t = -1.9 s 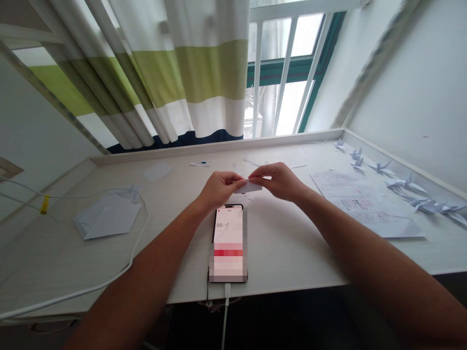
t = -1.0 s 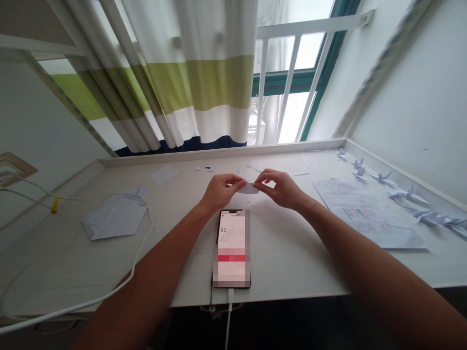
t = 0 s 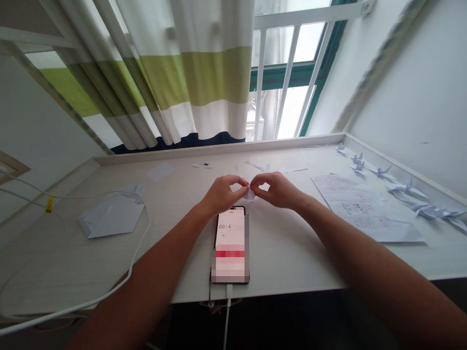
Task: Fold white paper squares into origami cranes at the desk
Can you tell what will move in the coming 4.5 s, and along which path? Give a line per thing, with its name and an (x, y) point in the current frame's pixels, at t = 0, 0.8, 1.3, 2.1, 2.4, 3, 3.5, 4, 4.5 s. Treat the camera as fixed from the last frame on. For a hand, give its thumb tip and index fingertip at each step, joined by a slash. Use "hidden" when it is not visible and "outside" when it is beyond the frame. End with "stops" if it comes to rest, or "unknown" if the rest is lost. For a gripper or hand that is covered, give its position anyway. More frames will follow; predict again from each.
small folded white paper: (250, 193) (246, 187) (246, 182) (247, 183) (248, 180) (250, 183) stops
left hand: (249, 187)/(250, 188) (248, 180)/(245, 174) (250, 179)/(246, 181) (251, 180)/(242, 174) (254, 184)/(249, 184) (257, 186)/(253, 188) (260, 186)/(256, 192) (258, 183)/(253, 189) (261, 183)/(257, 189)
right hand: (251, 188)/(249, 191) (245, 183)/(243, 183) (247, 182)/(247, 178) (248, 178)/(247, 178) (250, 175)/(249, 175) (247, 180)/(248, 180) (247, 181)/(248, 184) (251, 171)/(255, 182) (250, 171)/(256, 181)

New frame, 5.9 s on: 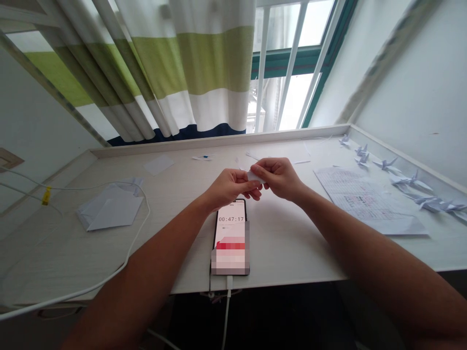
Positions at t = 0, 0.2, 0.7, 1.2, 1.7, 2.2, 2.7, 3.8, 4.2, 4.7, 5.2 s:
small folded white paper: (254, 177) (253, 172) (246, 168) (249, 168) (250, 166) (249, 167) (249, 164) (254, 177) (256, 176) stops
left hand: (263, 183)/(260, 187) (257, 171)/(257, 180) (249, 166)/(247, 171) (255, 169)/(255, 172) (256, 169)/(256, 171) (258, 170)/(256, 172) (257, 168)/(256, 169) (256, 176)/(255, 182) (254, 170)/(255, 178) (258, 177)/(258, 183) (261, 175)/(258, 181)
right hand: (249, 167)/(252, 177) (253, 163)/(247, 161) (252, 175)/(246, 164) (250, 168)/(253, 170) (252, 164)/(255, 166) (251, 164)/(258, 163) (253, 163)/(255, 156) (250, 171)/(251, 171) (256, 171)/(256, 171) (258, 174)/(263, 178) (257, 171)/(259, 170)

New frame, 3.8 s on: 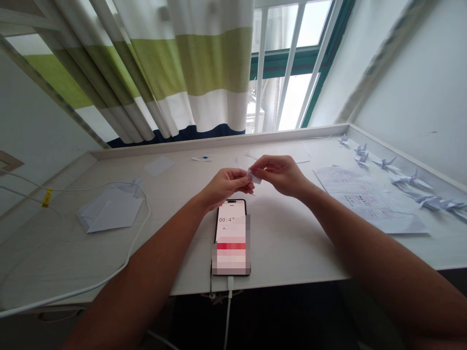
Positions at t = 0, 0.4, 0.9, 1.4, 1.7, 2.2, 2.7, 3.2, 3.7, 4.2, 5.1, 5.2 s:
small folded white paper: (254, 177) (256, 176) (260, 180) (259, 176) (255, 169) (254, 171) (255, 172) (251, 165) (250, 168) stops
left hand: (256, 176)/(255, 182) (254, 170)/(255, 178) (258, 177)/(258, 183) (261, 176)/(258, 181) (256, 168)/(255, 172) (257, 170)/(255, 175) (258, 171)/(256, 175) (256, 168)/(254, 170) (254, 164)/(253, 168) (255, 167)/(251, 170) (251, 167)/(248, 163) (252, 168)/(248, 163)
right hand: (251, 171)/(251, 171) (256, 171)/(257, 171) (259, 174)/(263, 178) (257, 171)/(259, 170) (256, 160)/(258, 160) (250, 168)/(259, 164) (252, 161)/(252, 167) (254, 160)/(253, 162) (250, 168)/(253, 172) stops

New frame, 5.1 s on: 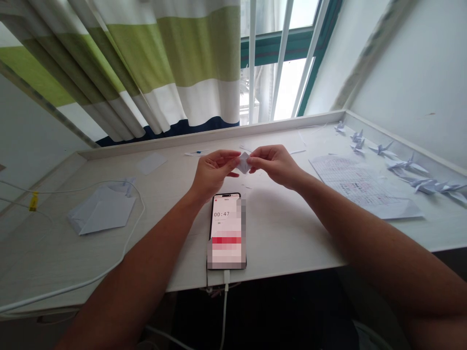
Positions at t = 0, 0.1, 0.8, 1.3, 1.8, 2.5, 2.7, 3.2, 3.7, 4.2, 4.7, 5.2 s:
left hand: (243, 158)/(240, 154) (244, 159)/(240, 155) (247, 157)/(235, 149) (248, 158)/(246, 164) (249, 160)/(246, 163) (253, 170)/(249, 168) (252, 170)/(248, 168) (250, 167)/(247, 166) (250, 168)/(246, 167) (249, 166)/(246, 166) (243, 154)/(243, 157) (244, 154)/(242, 158)
right hand: (243, 160)/(246, 164) (243, 162)/(246, 164) (240, 161)/(244, 165) (242, 157)/(245, 159) (244, 160)/(242, 160) (243, 161)/(247, 162) (244, 159)/(248, 158) (243, 160)/(244, 154) stops

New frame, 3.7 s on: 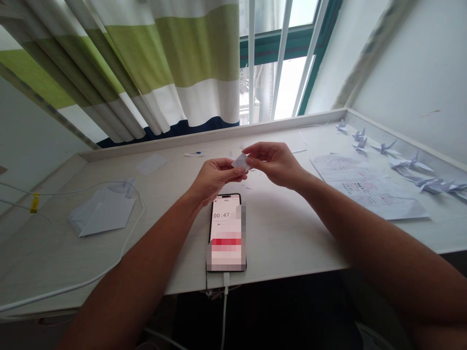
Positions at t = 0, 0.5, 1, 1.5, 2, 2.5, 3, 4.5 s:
left hand: (250, 169)/(245, 167) (248, 166)/(245, 167) (242, 155)/(242, 157) (243, 154)/(241, 159) (244, 155)/(241, 160) (242, 156)/(239, 159) (250, 163)/(248, 168) (254, 167)/(252, 170)
right hand: (243, 161)/(242, 155) (243, 160)/(243, 155) (242, 157)/(243, 155) (239, 158)/(241, 156) (241, 158)/(242, 163) (239, 159)/(242, 165) (241, 157)/(244, 154) (240, 164)/(247, 156)

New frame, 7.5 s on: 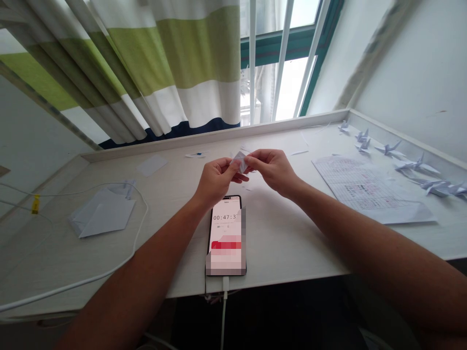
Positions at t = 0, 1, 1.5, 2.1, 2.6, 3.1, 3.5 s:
small folded white paper: (241, 160) (241, 160) (242, 158) (241, 160) (247, 167) (248, 169) (247, 163)
left hand: (246, 159)/(247, 166) (248, 163)/(236, 155) (246, 167)/(242, 155) (243, 159)/(242, 156) (246, 161)/(245, 160) (248, 164)/(248, 167) (249, 162)/(247, 165)
right hand: (241, 157)/(244, 164) (241, 157)/(244, 167) (242, 154)/(244, 164) (241, 160)/(239, 155) (248, 158)/(246, 158) (247, 160)/(246, 164) (246, 153)/(245, 154)

